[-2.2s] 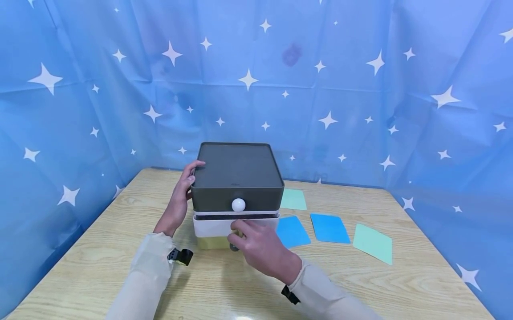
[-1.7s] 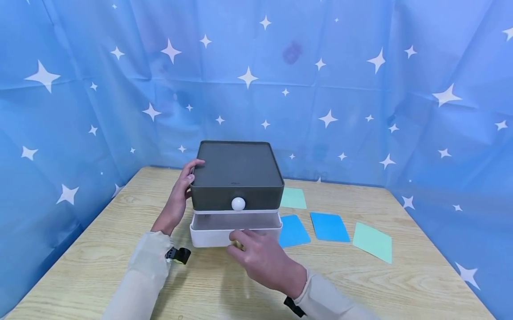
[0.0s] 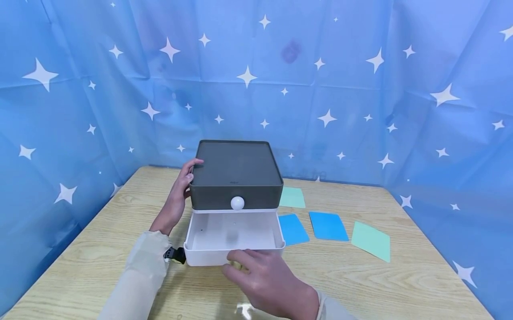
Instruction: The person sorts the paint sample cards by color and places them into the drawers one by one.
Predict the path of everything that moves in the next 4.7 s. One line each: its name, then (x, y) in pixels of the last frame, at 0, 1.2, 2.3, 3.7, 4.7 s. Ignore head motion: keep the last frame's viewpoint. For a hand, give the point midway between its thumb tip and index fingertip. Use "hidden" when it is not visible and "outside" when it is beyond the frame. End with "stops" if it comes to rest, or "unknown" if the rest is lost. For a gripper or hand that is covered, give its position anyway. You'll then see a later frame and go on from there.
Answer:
blue paint sample card: (292, 229) (284, 227) (286, 226) (307, 219) (257, 239)
right hand: (237, 272) (283, 230) (286, 227) (308, 223) (264, 252)

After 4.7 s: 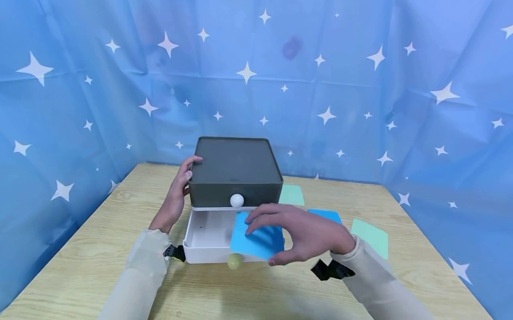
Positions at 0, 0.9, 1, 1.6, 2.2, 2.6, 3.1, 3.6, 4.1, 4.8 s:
blue paint sample card: (256, 237) (241, 229) stops
right hand: (263, 250) (257, 240) (257, 239) (264, 235) (290, 211) (300, 201) (313, 210) (321, 219) stops

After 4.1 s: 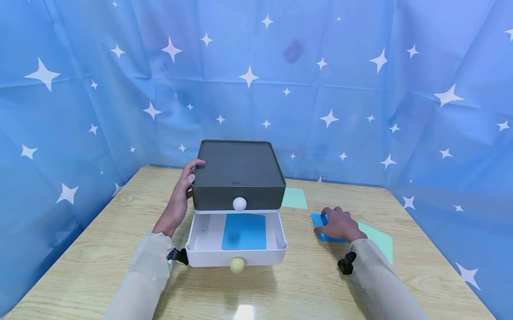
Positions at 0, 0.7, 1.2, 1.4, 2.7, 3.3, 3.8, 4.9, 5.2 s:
blue paint sample card: (324, 228) (321, 224) (319, 220) (318, 217) (314, 220) (307, 229) (287, 237) (255, 239) (252, 236)
right hand: (325, 223) (322, 221) (321, 216) (320, 214) (313, 219) (305, 231) (286, 241) (250, 250) (252, 244)

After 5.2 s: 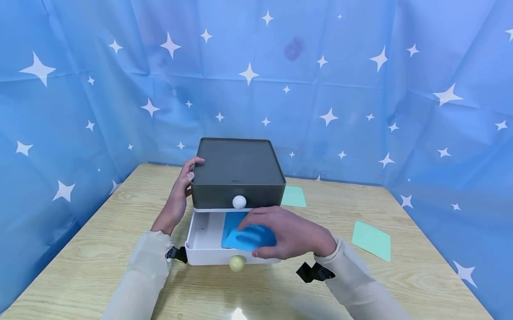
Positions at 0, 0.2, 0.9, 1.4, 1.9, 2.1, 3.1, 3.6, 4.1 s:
white drawer with green knob: (236, 239) (236, 239) (236, 239) (236, 238) (235, 238) (236, 237) (237, 230) (236, 223) (232, 218)
blue paint sample card: (253, 236) (246, 227) (246, 227) (246, 227) (246, 227) (246, 227) (246, 227) (246, 227) hidden
right hand: (252, 243) (253, 239) (247, 257) (244, 274) (240, 270) (242, 269) (242, 250) (243, 236) (243, 231)

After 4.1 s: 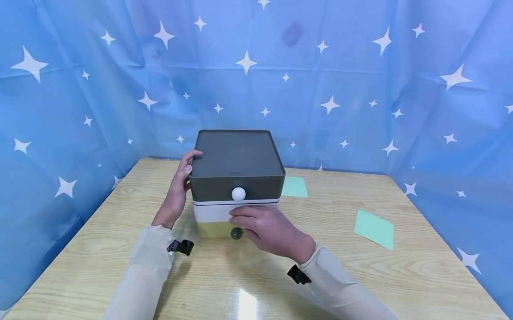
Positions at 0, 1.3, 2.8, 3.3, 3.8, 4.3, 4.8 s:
olive green drawer with dark knob: (227, 229) (230, 229) (237, 239) (238, 246) (239, 250) stops
right hand: (243, 225) (241, 244) (247, 260) (249, 274) (247, 282) (249, 291) (278, 265)

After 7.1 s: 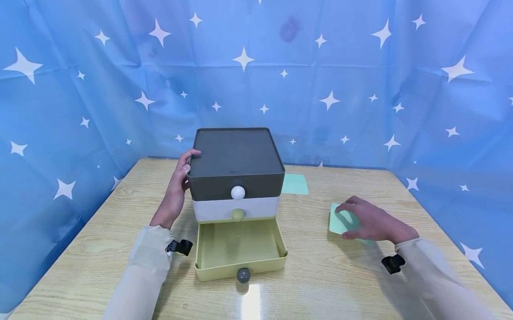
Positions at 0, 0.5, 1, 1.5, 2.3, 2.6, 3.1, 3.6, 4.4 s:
mint green paint sample card: (347, 222) (326, 226) (318, 229) (311, 232) (292, 241) (286, 243) (279, 245) (270, 247) (259, 246)
right hand: (345, 226) (326, 232) (318, 237) (311, 240) (293, 250) (287, 251) (281, 254) (273, 256) (261, 255)

